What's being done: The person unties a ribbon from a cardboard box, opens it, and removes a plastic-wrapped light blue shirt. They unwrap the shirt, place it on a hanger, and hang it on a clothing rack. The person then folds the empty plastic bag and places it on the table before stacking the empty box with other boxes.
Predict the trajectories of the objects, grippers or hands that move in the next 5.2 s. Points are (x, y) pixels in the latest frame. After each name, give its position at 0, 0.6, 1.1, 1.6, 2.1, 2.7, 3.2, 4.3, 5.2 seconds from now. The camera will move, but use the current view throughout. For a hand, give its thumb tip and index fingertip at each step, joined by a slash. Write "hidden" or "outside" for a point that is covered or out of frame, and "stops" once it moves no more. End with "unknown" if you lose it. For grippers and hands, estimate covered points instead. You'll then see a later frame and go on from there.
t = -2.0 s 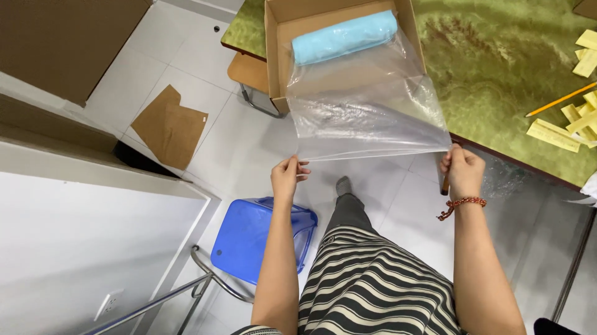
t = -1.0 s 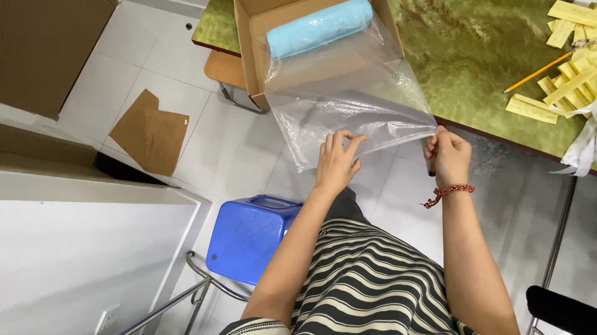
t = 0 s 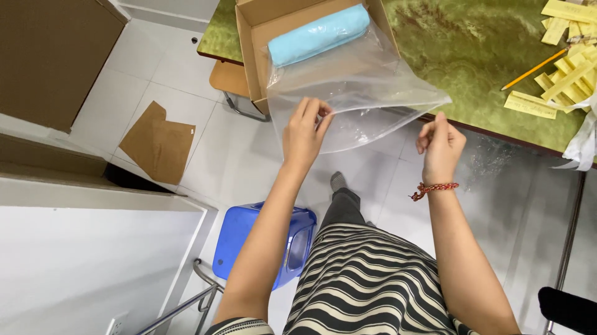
light blue polo shirt: (318, 35) (318, 35) (318, 35) (318, 35) (322, 31) (326, 32) outside (312, 27) (388, 2)
clear plastic zip bag: (347, 86) (360, 76) (361, 73) (358, 83) (376, 114) (383, 114) (358, 75) (320, 32) (293, 18)
left hand: (333, 115)/(327, 114) (340, 74)/(329, 75) (353, 71)/(343, 76) (336, 72)/(325, 58) (283, 17)/(285, 16) (296, 39)/(295, 32) outside outside (179, 35)/(183, 39)
right hand: (440, 113)/(421, 135) (390, 123)/(383, 118) (379, 120)/(374, 117) (324, 57)/(320, 57) (323, 40)/(329, 57) (297, 25)/(324, 51) outside (327, 22)/(313, 24) (381, 9)/outside

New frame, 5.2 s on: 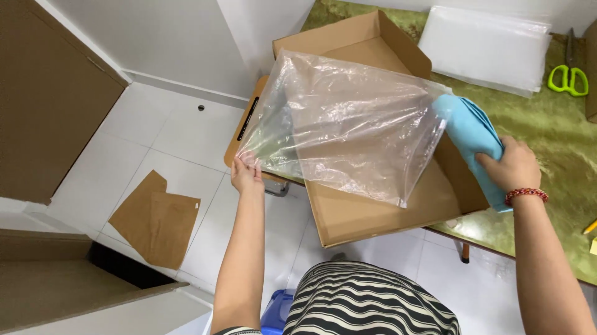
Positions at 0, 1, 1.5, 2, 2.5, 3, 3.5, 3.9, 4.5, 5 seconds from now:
light blue polo shirt: (478, 144) (505, 183) outside outside outside outside outside outside outside outside
left hand: (236, 157)/(236, 157) (386, 178)/(350, 153) outside/(583, 223) outside outside outside outside outside outside outside
right hand: (479, 157)/(492, 144) (506, 197)/(521, 181) outside outside outside outside outside outside outside outside

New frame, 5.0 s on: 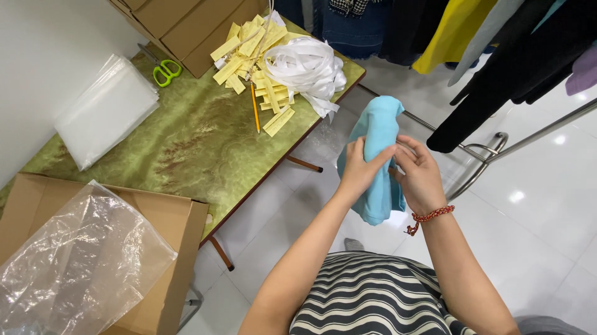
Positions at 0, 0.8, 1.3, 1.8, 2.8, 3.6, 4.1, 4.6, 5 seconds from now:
light blue polo shirt: (378, 160) (384, 164) (408, 135) (480, 54) outside outside outside (417, 43) (406, 37)
left hand: (397, 151)/(377, 142) (385, 133)/(380, 131) (438, 133)/(401, 92) (457, 1)/(454, 29) outside outside outside outside outside/(444, 6)
right hand: (395, 150)/(396, 139) (408, 146)/(417, 130) (413, 125)/(414, 123) (541, 19)/(528, 13) outside outside outside (490, 26)/(508, 8) outside

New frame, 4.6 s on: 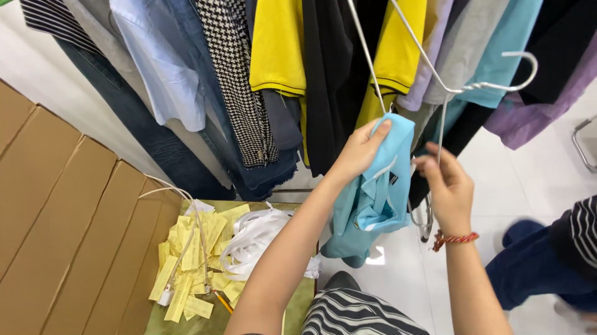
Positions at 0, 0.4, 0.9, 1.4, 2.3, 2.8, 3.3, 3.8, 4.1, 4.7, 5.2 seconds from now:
light blue polo shirt: (375, 191) (374, 200) (374, 194) (387, 207) (413, 211) (413, 222) (406, 206) (434, 224) (436, 222) (430, 224) (401, 207)
silver wire hanger: (415, 98) (436, 129) (482, 164) (432, 170) (425, 169) (436, 180) (435, 180) (443, 181) (448, 175) (445, 177) (415, 158)
left hand: (390, 125)/(396, 122) (400, 151)/(385, 164) (385, 134)/(388, 148) (396, 142)/(379, 159) (385, 164)/(372, 157) (360, 130)/(364, 124) (347, 115)/(349, 111) (384, 148)/(384, 148) (390, 181)/(387, 181) (378, 160)/(385, 156) (350, 143)/(355, 139)
right hand: (429, 162)/(430, 145) (493, 126)/(463, 127) (523, 131)/(509, 142) (478, 146)/(453, 151) (490, 150)/(468, 170) (465, 189)/(461, 180) (468, 197)/(464, 194) (457, 180)/(462, 186) (459, 164)/(460, 171) (451, 172)/(452, 178) (498, 189)/(507, 224)

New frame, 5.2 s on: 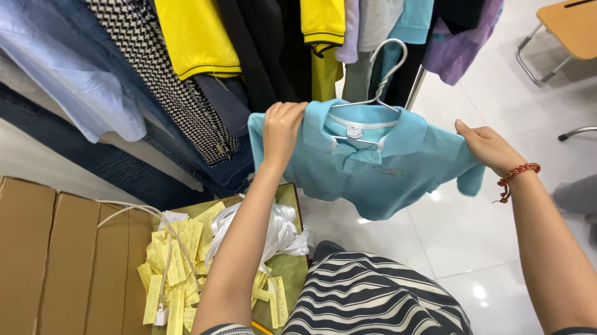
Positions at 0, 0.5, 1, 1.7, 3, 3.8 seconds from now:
light blue polo shirt: (368, 163) (375, 168) (375, 165) (379, 163) (391, 163) (357, 93)
silver wire hanger: (371, 110) (391, 123) (372, 115) (346, 111) (369, 73) outside
left hand: (304, 111)/(308, 106) (334, 113)/(337, 111) (302, 118)/(307, 113) (289, 122)/(295, 115) outside outside
right hand: (455, 120)/(470, 152) (439, 128)/(467, 150) (463, 134)/(475, 156) (506, 127)/(512, 136) (460, 181)/(438, 168) (386, 91)/(364, 80)

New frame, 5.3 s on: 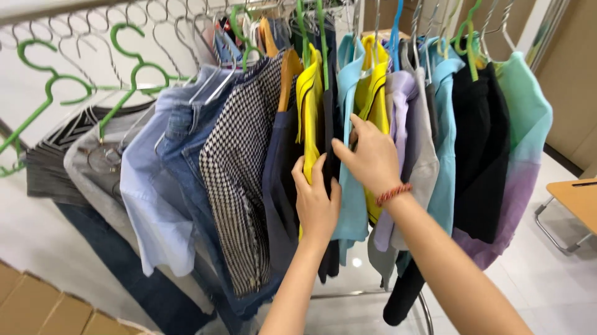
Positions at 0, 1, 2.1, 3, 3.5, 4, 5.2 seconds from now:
light blue polo shirt: (350, 186) (336, 329) hidden hidden hidden hidden hidden
left hand: (331, 180)/(325, 157) outside unknown
right hand: (335, 143)/(350, 119) outside outside unknown

